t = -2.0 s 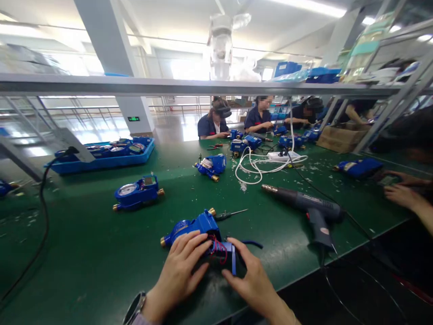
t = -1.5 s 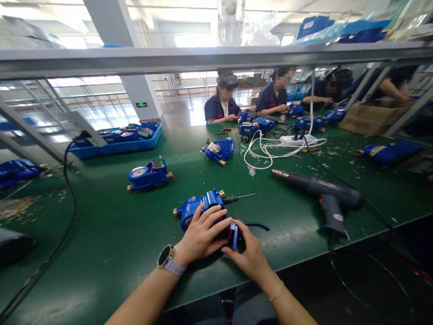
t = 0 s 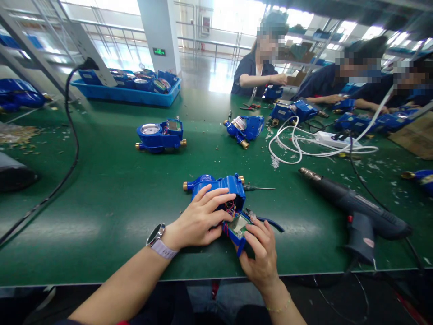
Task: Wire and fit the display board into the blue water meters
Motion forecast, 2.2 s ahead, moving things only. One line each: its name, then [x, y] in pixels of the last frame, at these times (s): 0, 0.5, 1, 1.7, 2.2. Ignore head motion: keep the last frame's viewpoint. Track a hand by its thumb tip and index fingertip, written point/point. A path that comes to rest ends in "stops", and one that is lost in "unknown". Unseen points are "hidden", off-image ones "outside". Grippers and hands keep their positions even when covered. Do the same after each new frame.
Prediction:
left hand: [218, 222]/[231, 220] [220, 217]/[227, 217] [218, 215]/[225, 216] [218, 215]/[226, 216] [233, 229]/[228, 215]
right hand: [246, 241]/[243, 237] [244, 242]/[235, 240] [241, 242]/[231, 239] [244, 242]/[228, 239] [243, 239]/[252, 214]

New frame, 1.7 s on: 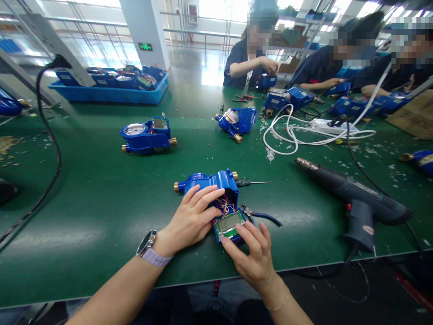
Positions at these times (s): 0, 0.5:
left hand: [211, 215]/[219, 215] [227, 229]/[221, 215]
right hand: [239, 241]/[222, 240] [238, 239]/[247, 212]

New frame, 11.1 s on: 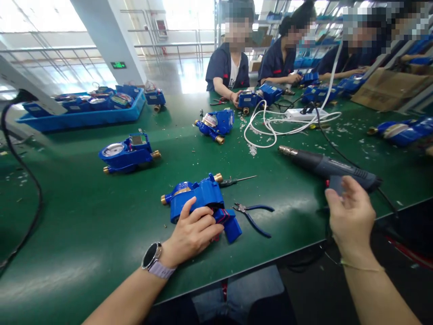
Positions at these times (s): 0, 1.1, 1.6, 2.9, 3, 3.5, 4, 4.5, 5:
display board in blue holder: [230, 225] [227, 226] [229, 229] [223, 231] stops
left hand: [219, 227]/[223, 228] [215, 235]/[213, 238] [215, 227]/[213, 222] [200, 216]/[201, 218] [200, 215]/[200, 217] [203, 217]/[204, 216] [208, 225]/[209, 227] [200, 223]/[200, 227] [203, 220]/[207, 225]
right hand: [323, 191]/[336, 179] [223, 233]/[225, 220] [220, 240]/[229, 221] [224, 237]/[221, 217] [227, 236]/[221, 218] [229, 235]/[220, 220] [222, 237]/[222, 214] [221, 238]/[222, 215] [216, 229]/[213, 232]

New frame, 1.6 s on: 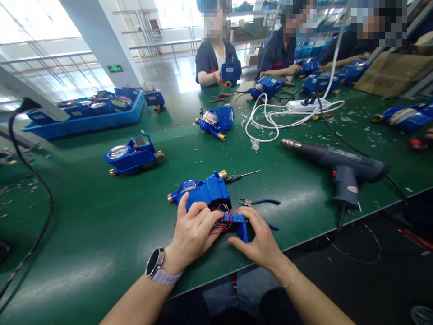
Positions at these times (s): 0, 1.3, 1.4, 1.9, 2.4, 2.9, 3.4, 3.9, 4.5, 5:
display board in blue holder: [237, 223] [231, 225] [231, 226] [231, 227] [232, 225] [231, 224] [231, 226] [230, 226] [226, 227] [223, 232]
left hand: [223, 222]/[221, 217] [208, 212]/[208, 213] [208, 211]/[208, 213] [210, 213]/[211, 212] [216, 221]/[217, 222] [208, 219]/[209, 223] [210, 216]/[215, 220] [214, 221]/[212, 224] [213, 222]/[214, 223] unknown
right hand: [228, 234]/[236, 216] [232, 231]/[228, 212] [235, 230]/[228, 213] [237, 229]/[227, 215] [230, 232]/[229, 209] [229, 233]/[229, 210] [224, 224]/[222, 227] [219, 222]/[218, 226] [217, 225]/[216, 227] unknown

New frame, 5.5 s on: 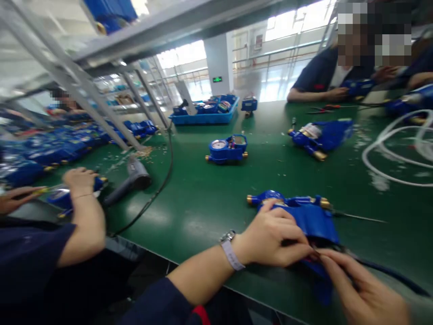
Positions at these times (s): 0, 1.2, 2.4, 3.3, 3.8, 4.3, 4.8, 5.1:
blue water meter body: [298, 217] [291, 216] stops
display board in blue holder: [318, 275] [327, 278] [321, 279] [322, 278] [325, 283] [315, 281] [310, 280] [310, 280]
left hand: [314, 251]/[303, 252] [307, 245]/[299, 250] [307, 242]/[302, 246] [313, 260]/[321, 256] [316, 279]/[305, 260] [300, 257]/[307, 263] [306, 274]/[314, 256] [306, 265]/[315, 256]

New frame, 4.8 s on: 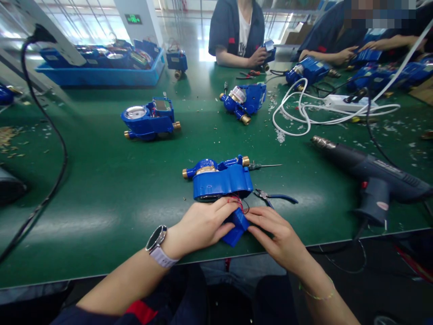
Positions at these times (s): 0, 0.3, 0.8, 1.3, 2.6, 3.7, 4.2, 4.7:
blue-handled cutting pliers: [272, 199] [272, 199] [299, 211] [267, 221] [263, 215] [284, 222] [277, 214] [292, 222]
left hand: [234, 223]/[239, 207] [233, 217]/[239, 206] [233, 214]/[240, 201] [233, 213]/[242, 202] stops
right hand: [253, 224]/[244, 215] [271, 208]/[280, 188] [295, 214]/[297, 205] [271, 221]/[268, 209] [264, 212]/[262, 205] [279, 215]/[269, 205] [269, 223]/[271, 226] [304, 232]/[289, 227]

